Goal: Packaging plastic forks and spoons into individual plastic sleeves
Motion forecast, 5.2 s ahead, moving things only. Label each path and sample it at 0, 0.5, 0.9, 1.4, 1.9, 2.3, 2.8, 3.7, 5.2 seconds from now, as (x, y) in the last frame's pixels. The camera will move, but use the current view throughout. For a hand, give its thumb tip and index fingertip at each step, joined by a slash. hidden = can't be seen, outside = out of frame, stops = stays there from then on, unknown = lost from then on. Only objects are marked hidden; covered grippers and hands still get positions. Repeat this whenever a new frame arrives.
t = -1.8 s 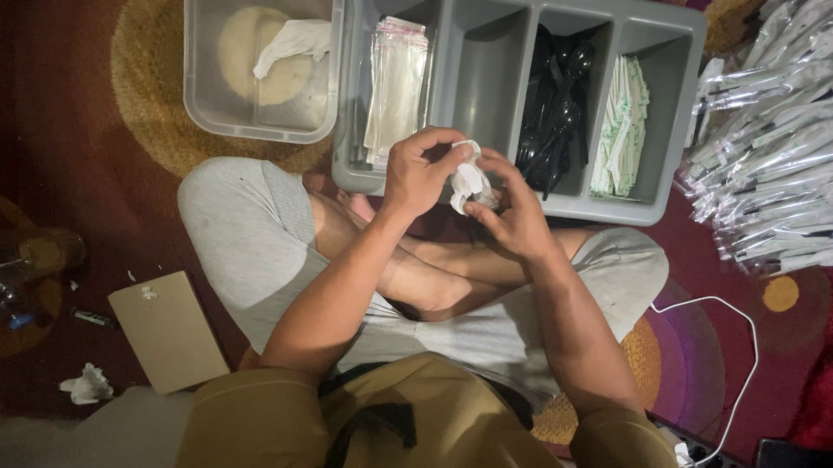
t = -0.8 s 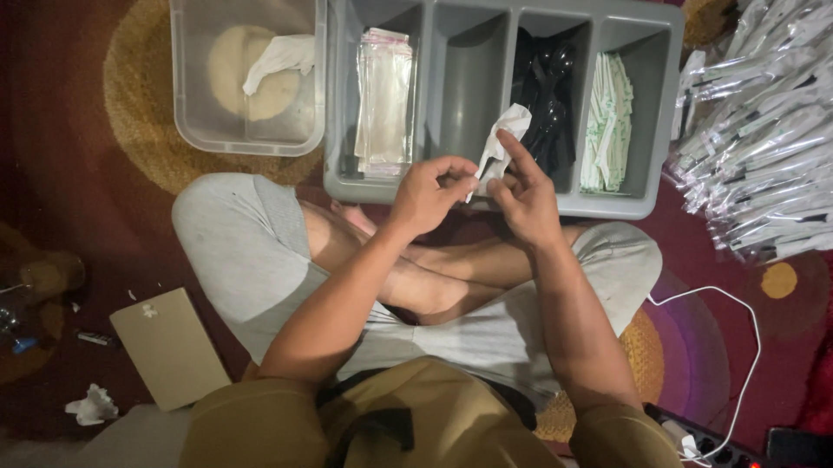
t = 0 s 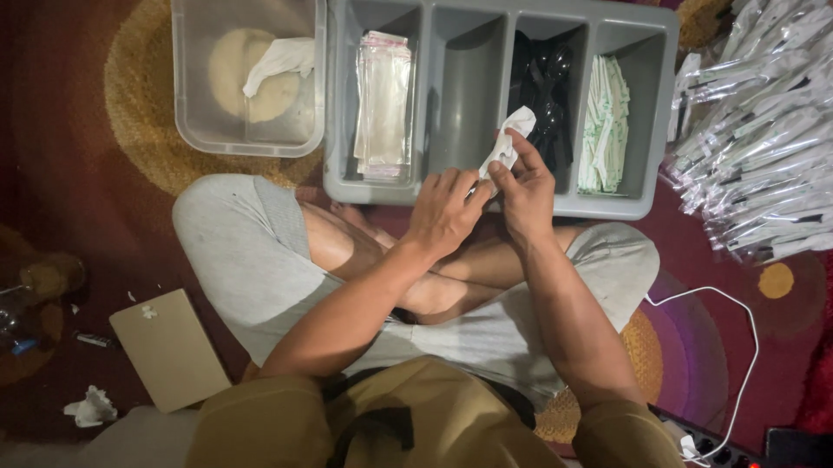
black plastic cutlery wrapped in white napkin: (504, 147) (508, 146) (509, 145) (517, 146) (522, 142) (532, 138) (610, 128) (744, 180) (484, 151)
toothpick in green-printed paper wrapper: hidden hidden hidden hidden hidden hidden hidden (609, 159) (474, 169)
left hand: (480, 190)/(484, 188) (489, 180)/(481, 184) (475, 171)/(475, 181) (476, 191)/(473, 200) (485, 185)/(483, 180) (479, 182)/(479, 183) (382, 140)/(379, 133) (603, 157)/(608, 144) (462, 181)/(467, 166)
right hand: (491, 163)/(510, 130) (502, 157)/(515, 132) (493, 163)/(519, 128) (494, 170)/(531, 122) (502, 167)/(536, 124) (512, 164)/(549, 121) (586, 147)/(639, 112) (722, 180)/(787, 176) (471, 185)/(497, 136)

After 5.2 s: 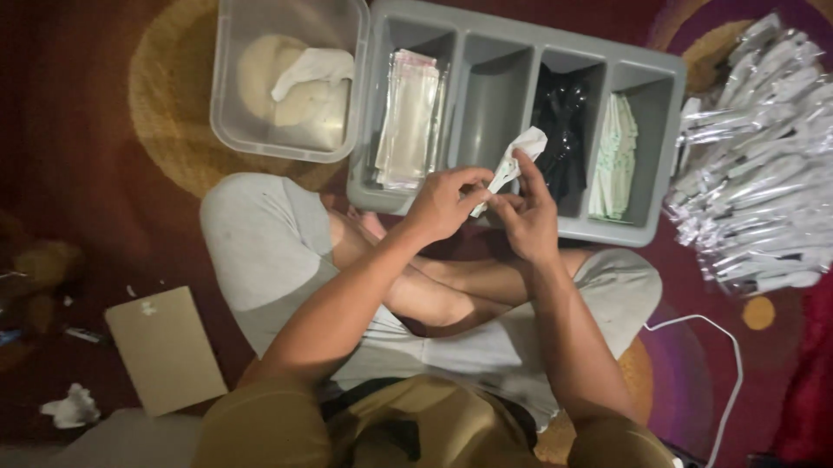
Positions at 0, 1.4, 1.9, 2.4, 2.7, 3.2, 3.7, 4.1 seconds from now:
black plastic cutlery wrapped in white napkin: (510, 166) (541, 166) (533, 168) (526, 168) stops
toothpick in green-printed paper wrapper: (498, 182) (520, 193) (508, 201) stops
clear plastic sleeve: hidden hidden hidden hidden hidden (412, 122) (445, 168) (512, 206)
left hand: (488, 192)/(494, 179) (408, 164)/(405, 158) (410, 154)/(406, 155) (413, 149)/(404, 123) (415, 137)/(409, 131) (415, 123)/(405, 144) (450, 155)/(451, 152) (470, 217)/(466, 190)
right hand: (492, 198)/(522, 153) (526, 189)/(554, 153) (520, 193)/(544, 159) (514, 196)/(534, 161) (513, 196)/(533, 158) (511, 195)/(526, 159) (512, 195)/(534, 155) (510, 190)/(529, 152)

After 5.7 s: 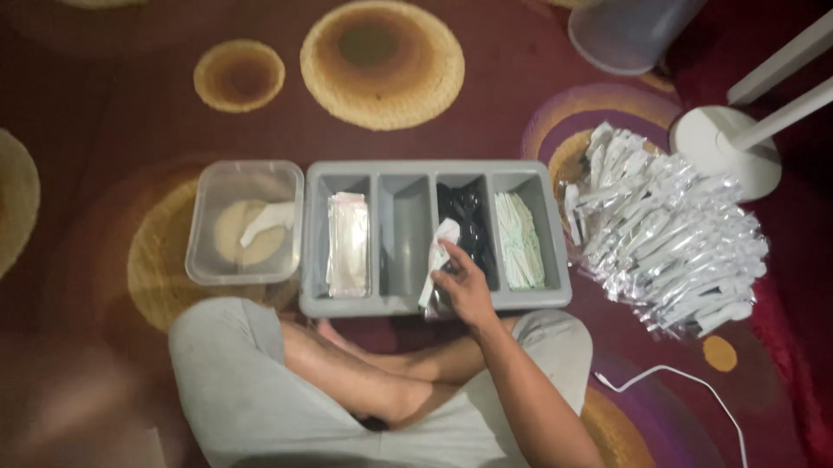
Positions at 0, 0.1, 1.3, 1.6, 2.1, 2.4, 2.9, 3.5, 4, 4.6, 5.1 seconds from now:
black plastic cutlery wrapped in white napkin: (440, 255) (441, 252) (435, 259) (435, 255) (430, 258) (441, 250) (433, 255) (435, 260) (435, 256) (398, 283) (417, 268)
toothpick in green-printed paper wrapper: (429, 286) (430, 283) (428, 286) (428, 281) (422, 283) (432, 274) (426, 277) (426, 285) (428, 281) (404, 305) (417, 294)
clear plastic sleeve: (439, 283) (439, 280) (419, 274) (427, 267) (415, 272) (408, 263) (412, 262) (408, 284) (387, 257) (364, 238) (364, 242)
right hand: (435, 273)/(443, 243) (435, 270)/(443, 241) (431, 284)/(440, 247) (431, 278)/(440, 243) (429, 279)/(436, 248) (434, 270)/(446, 237) (428, 278)/(435, 245) (429, 281)/(437, 249) (434, 277)/(439, 248) (403, 307)/(392, 279) (420, 290)/(413, 260)

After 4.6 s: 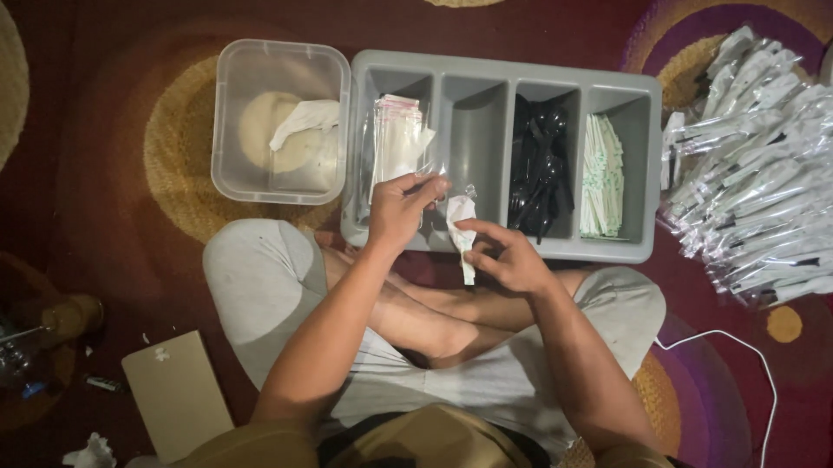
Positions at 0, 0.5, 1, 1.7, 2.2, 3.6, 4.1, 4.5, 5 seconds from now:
black plastic cutlery wrapped in white napkin: (463, 231) (488, 216) (470, 229) (463, 236) (468, 229) (472, 222) (469, 221) (466, 216) (449, 192)
toothpick in green-printed paper wrapper: (467, 257) (485, 246) (474, 254) (468, 261) (472, 254) (479, 251) (478, 251) (478, 251) (467, 223)
clear plastic sleeve: (427, 172) (426, 177) (429, 177) (433, 177) (448, 190) (448, 186) (454, 196) (451, 191) (447, 199)
left hand: (443, 183)/(441, 178) (438, 179)/(432, 174) (440, 181)/(435, 176) (451, 190)/(443, 187) (453, 199)/(450, 190) (461, 211)/(456, 198) (464, 235)/(462, 221) (473, 227)/(464, 213) (467, 207)/(452, 200)
right hand: (466, 259)/(456, 226) (488, 241)/(484, 206) (475, 253)/(465, 222) (467, 260)/(457, 230) (469, 256)/(461, 224) (480, 249)/(492, 204) (479, 247)/(501, 191) (479, 247)/(495, 198) (471, 247)/(491, 202)

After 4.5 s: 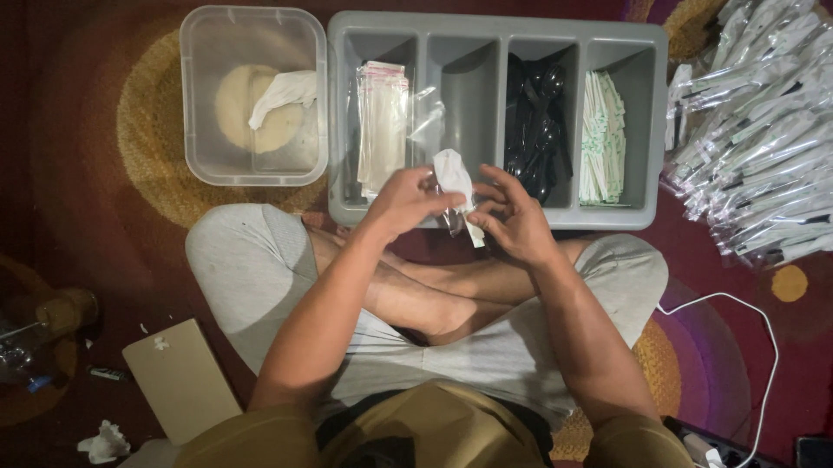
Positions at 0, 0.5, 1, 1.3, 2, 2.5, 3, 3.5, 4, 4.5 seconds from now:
black plastic cutlery wrapped in white napkin: (457, 189) (439, 163) (436, 152) (430, 155) (430, 147) (449, 151) (475, 171) (451, 191) (449, 192) (489, 158)
toothpick in green-printed paper wrapper: (471, 225) (458, 195) (461, 185) (456, 185) hidden hidden hidden hidden hidden hidden
clear plastic sleeve: (440, 162) (436, 171) (434, 158) (431, 164) (434, 162) (447, 179) (471, 196) (452, 216) (452, 212) (485, 182)
left hand: (464, 201)/(455, 185) (458, 179)/(442, 172) (464, 180)/(448, 181) (462, 166)/(442, 176) (466, 181)/(451, 189) (485, 209)/(454, 214) (448, 181)/(438, 176) (424, 152)/(424, 156) (424, 151)/(423, 155) (379, 128)/(381, 130)
right hand: (472, 220)/(488, 167) (464, 220)/(484, 172) (469, 201)/(473, 190) (467, 205)/(471, 193) (468, 210)/(492, 176) (493, 215)/(484, 175) (471, 225)/(469, 196) (459, 236)/(450, 214) (461, 238)/(453, 214) (485, 217)/(486, 183)

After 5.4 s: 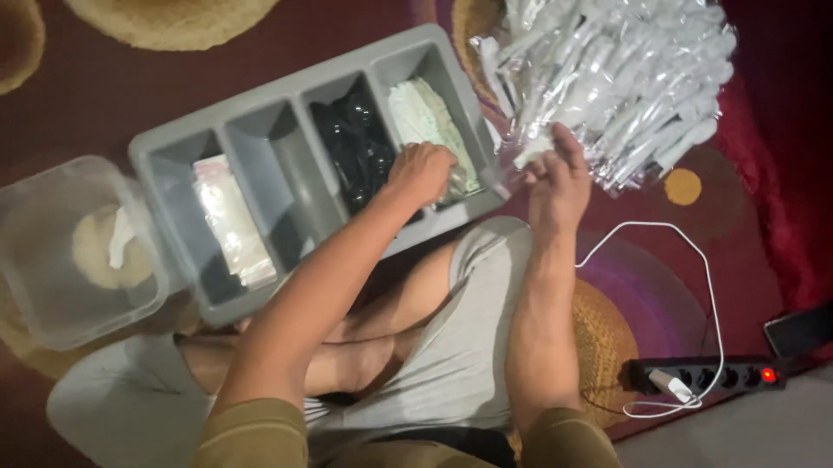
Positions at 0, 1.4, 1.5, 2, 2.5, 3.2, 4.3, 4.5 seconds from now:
clear plastic sleeve: hidden hidden hidden hidden hidden (239, 225) (310, 267) (258, 277)
left hand: (444, 176)/(446, 177) (488, 203)/(486, 174) (435, 195)/(433, 171) (333, 252)/(323, 209) (251, 249)/(246, 233) (247, 229)/(247, 240) (286, 276)/(283, 249) (235, 265)/(225, 245)
right hand: (546, 154)/(555, 129) (565, 120)/(599, 91) (530, 154)/(554, 126) (410, 221)/(417, 179) (335, 278)/(330, 252) (331, 291)/(324, 284) (352, 248)/(348, 244) (382, 220)/(381, 211)

